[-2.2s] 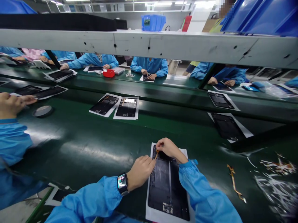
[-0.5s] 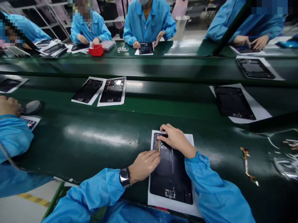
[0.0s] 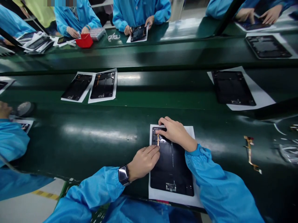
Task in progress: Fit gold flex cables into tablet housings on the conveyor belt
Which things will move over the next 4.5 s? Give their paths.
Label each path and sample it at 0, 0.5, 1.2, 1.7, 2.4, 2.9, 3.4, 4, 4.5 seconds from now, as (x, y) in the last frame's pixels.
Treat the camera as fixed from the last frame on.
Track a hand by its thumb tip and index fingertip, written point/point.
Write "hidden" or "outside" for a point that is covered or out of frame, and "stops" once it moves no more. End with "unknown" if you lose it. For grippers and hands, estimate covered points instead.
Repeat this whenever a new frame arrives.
black tablet housing on white sheet: (171, 162) (172, 162) (173, 163) (170, 165) (145, 166) (133, 168) (125, 168) (114, 173) (145, 205)
gold flex cable: (158, 141) (160, 140) (162, 144) (152, 150) hidden (48, 172) (46, 171) (58, 172) hidden
left hand: (158, 156)/(159, 154) (157, 156)/(159, 154) (160, 160)/(160, 153) (156, 160)/(159, 153) (154, 160)/(158, 147) (154, 161)/(157, 144) (154, 162)/(157, 144) (154, 160)/(157, 143) (159, 131)/(159, 126)
right hand: (157, 131)/(161, 126) (157, 131)/(161, 126) (157, 131)/(160, 125) (168, 130)/(164, 133) (159, 157)/(158, 157) (157, 157)/(155, 157) (156, 159)/(155, 157) (155, 156)/(156, 158) (192, 142)/(187, 143)

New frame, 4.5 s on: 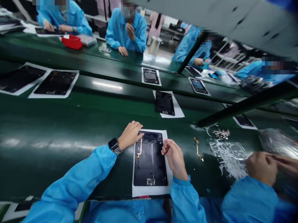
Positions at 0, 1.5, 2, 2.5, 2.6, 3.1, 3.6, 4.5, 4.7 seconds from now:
black tablet housing on white sheet: (150, 159) (110, 89) stops
black tablet housing on white sheet: (165, 103) (158, 104) (154, 132) (155, 156) (154, 160) (151, 158) stops
gold flex cable: (197, 149) hidden hidden (180, 166) (175, 155) (153, 139) (148, 136) stops
left hand: (143, 134)/(143, 130) (160, 116)/(161, 115) (160, 149)/(162, 144) (158, 179)/(153, 160) (162, 176)/(156, 148) (147, 146)/(149, 145) (146, 145)/(146, 143) (144, 146)/(146, 145) (143, 147)/(146, 146)

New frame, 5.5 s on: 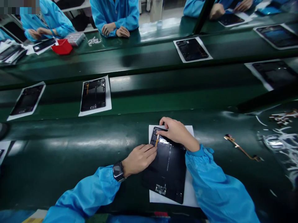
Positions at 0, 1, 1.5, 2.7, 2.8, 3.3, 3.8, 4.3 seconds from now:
left hand: (154, 156)/(157, 153) (155, 158)/(156, 154) (154, 160)/(158, 152) (148, 159)/(154, 151) (148, 159)/(153, 148) (151, 163)/(153, 145) (150, 166)/(152, 144) (151, 166)/(153, 144)
right hand: (159, 131)/(162, 127) (159, 132)/(162, 127) (159, 132)/(162, 126) (168, 155)/(169, 153) (163, 157)/(164, 156) (152, 157)/(151, 158) (154, 159)/(154, 157) (150, 158)/(150, 158)

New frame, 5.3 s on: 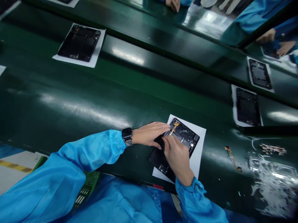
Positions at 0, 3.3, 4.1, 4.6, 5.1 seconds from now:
black tablet housing on white sheet: (174, 150) (127, 53) stops
black tablet housing on white sheet: (248, 107) (222, 99) (180, 155) (177, 160) (177, 160)
gold flex cable: (173, 129) (117, 41) stops
gold flex cable: (232, 159) (215, 139) (198, 143) (185, 146) (169, 131)
left hand: (162, 148)/(173, 130) (229, 119)/(229, 114) (172, 183)/(167, 180) (185, 173)/(186, 152) (163, 142)/(166, 140)
right hand: (166, 139)/(163, 140) (251, 149)/(243, 147) unknown

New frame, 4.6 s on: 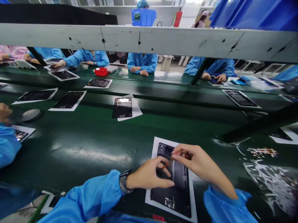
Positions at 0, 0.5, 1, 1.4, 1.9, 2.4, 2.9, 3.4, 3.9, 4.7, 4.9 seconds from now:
black tablet housing on white sheet: (171, 180) (171, 180) (171, 180) (171, 179) (171, 177) (172, 175) (173, 175) (174, 174) (173, 175) (168, 172) (167, 171)
gold flex cable: (170, 160) (162, 150) (163, 150) (163, 151) (164, 149) (168, 148) (169, 149) (168, 149) (169, 147) (159, 151) (157, 150)
left hand: (170, 183)/(168, 163) (155, 162)/(157, 160) (160, 164)/(162, 163) (160, 164)/(163, 162) (160, 166)/(163, 164) (160, 167)/(162, 166) (160, 167)/(163, 166) (160, 168)/(162, 166) (160, 169)/(164, 165) (156, 173)/(160, 158) (156, 173)/(160, 158)
right hand: (173, 156)/(173, 158) (164, 146)/(163, 147) (163, 147)/(166, 143) (163, 149)/(165, 144) (164, 147)/(166, 143) (163, 147)/(166, 142) (163, 147)/(166, 142) (163, 147)/(166, 142) (173, 145)/(167, 146) (164, 167)/(162, 168) (161, 166)/(160, 168)

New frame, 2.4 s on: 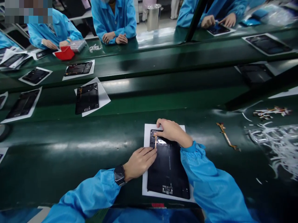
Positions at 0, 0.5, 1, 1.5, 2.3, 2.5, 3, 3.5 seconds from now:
left hand: (153, 158)/(156, 155) (154, 158)/(157, 155) (154, 159)/(157, 156) (154, 159)/(158, 154) (149, 166)/(151, 149) stops
right hand: (156, 133)/(158, 127) (156, 133)/(159, 127) (156, 133)/(159, 127) (166, 131)/(159, 133) (157, 158)/(156, 158) (154, 157)/(154, 158) (155, 160)/(155, 159) (150, 157)/(150, 158)

